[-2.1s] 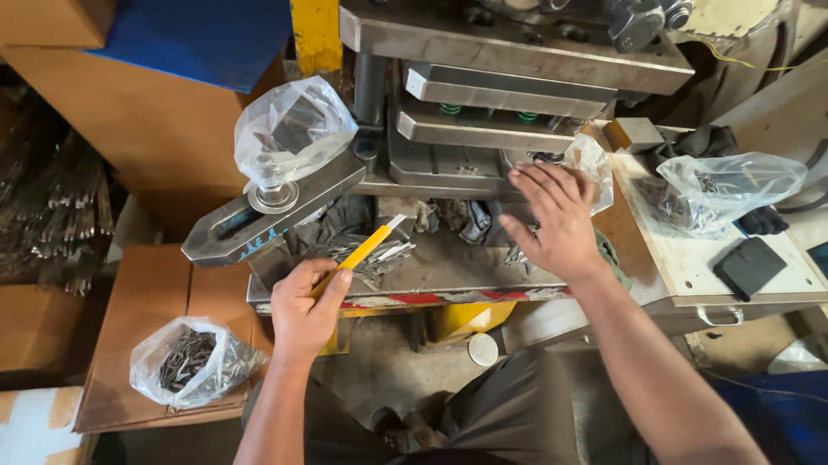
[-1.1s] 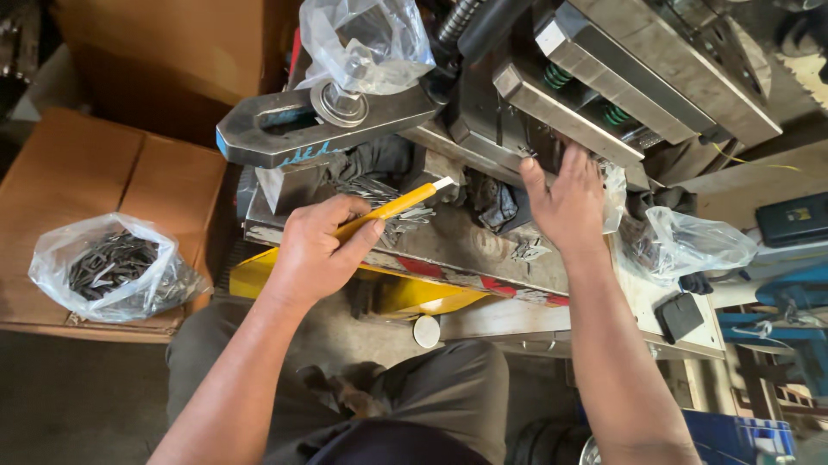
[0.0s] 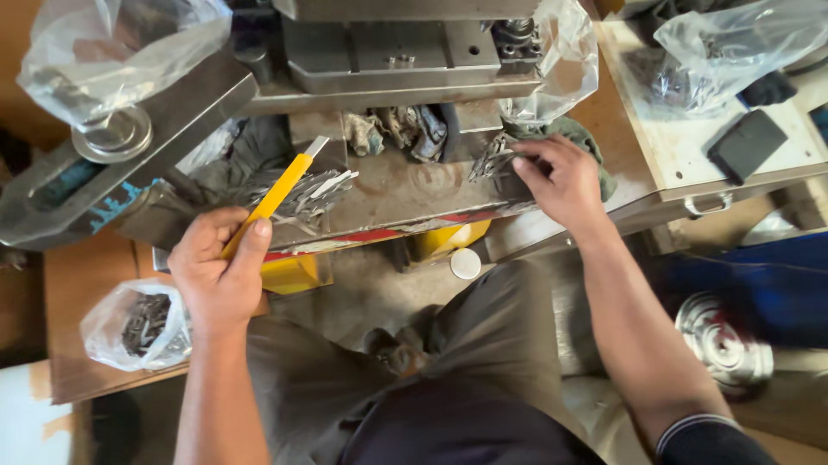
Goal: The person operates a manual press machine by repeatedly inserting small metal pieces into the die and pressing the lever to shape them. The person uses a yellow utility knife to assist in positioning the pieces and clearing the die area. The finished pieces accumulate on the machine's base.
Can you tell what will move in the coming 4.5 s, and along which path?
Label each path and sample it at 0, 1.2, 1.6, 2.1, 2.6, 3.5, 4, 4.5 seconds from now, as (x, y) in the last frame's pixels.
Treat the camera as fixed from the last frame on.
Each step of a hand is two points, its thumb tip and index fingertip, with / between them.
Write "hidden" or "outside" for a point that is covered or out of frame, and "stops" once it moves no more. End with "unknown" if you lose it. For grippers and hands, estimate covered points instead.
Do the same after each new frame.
yellow utility knife: (278, 191) (271, 190) (274, 188) (261, 185) (262, 190) (255, 191) (257, 188) (262, 185)
right hand: (519, 163)/(519, 149) (498, 153)/(498, 146) (523, 133)/(523, 111) (418, 25)/(415, 15) (391, 44)/outside (376, 29)/outside (381, 36)/outside (361, 80)/outside

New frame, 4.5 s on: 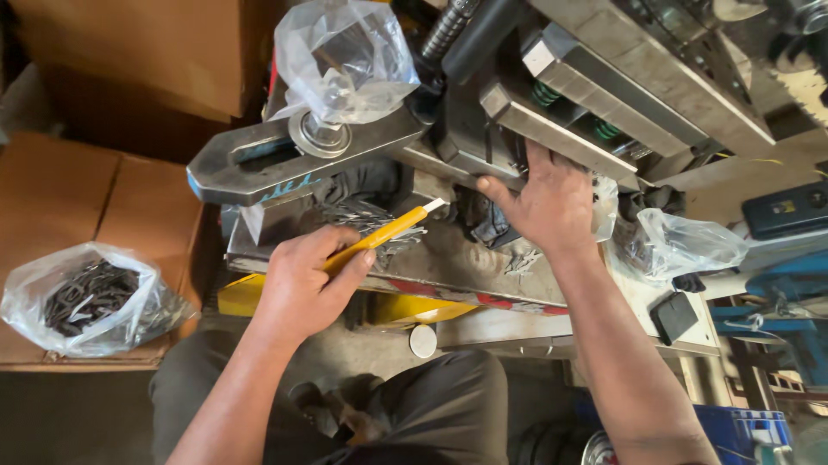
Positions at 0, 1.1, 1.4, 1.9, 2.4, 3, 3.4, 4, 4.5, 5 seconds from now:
yellow utility knife: (388, 231) (379, 235) (384, 215) (471, 141) (444, 160) (383, 209) (375, 203) (477, 151) (460, 148) (431, 172)
left hand: (371, 256)/(359, 245) (363, 256)/(352, 243) (362, 239)/(352, 230) (456, 148)/(444, 142) (423, 181)/(409, 183) (349, 229)/(345, 227) (344, 228)/(344, 223) (459, 156)/(449, 152) (441, 149)/(434, 149) (397, 197)/(388, 193)
right hand: (480, 185)/(535, 124) (499, 192)/(559, 150) (477, 214)/(524, 147) (466, 186)/(499, 117) (474, 183)/(489, 133) (449, 138)/(456, 123) (447, 198)/(463, 169) (468, 198)/(510, 152) (471, 196)/(514, 141) (465, 192)/(508, 141)

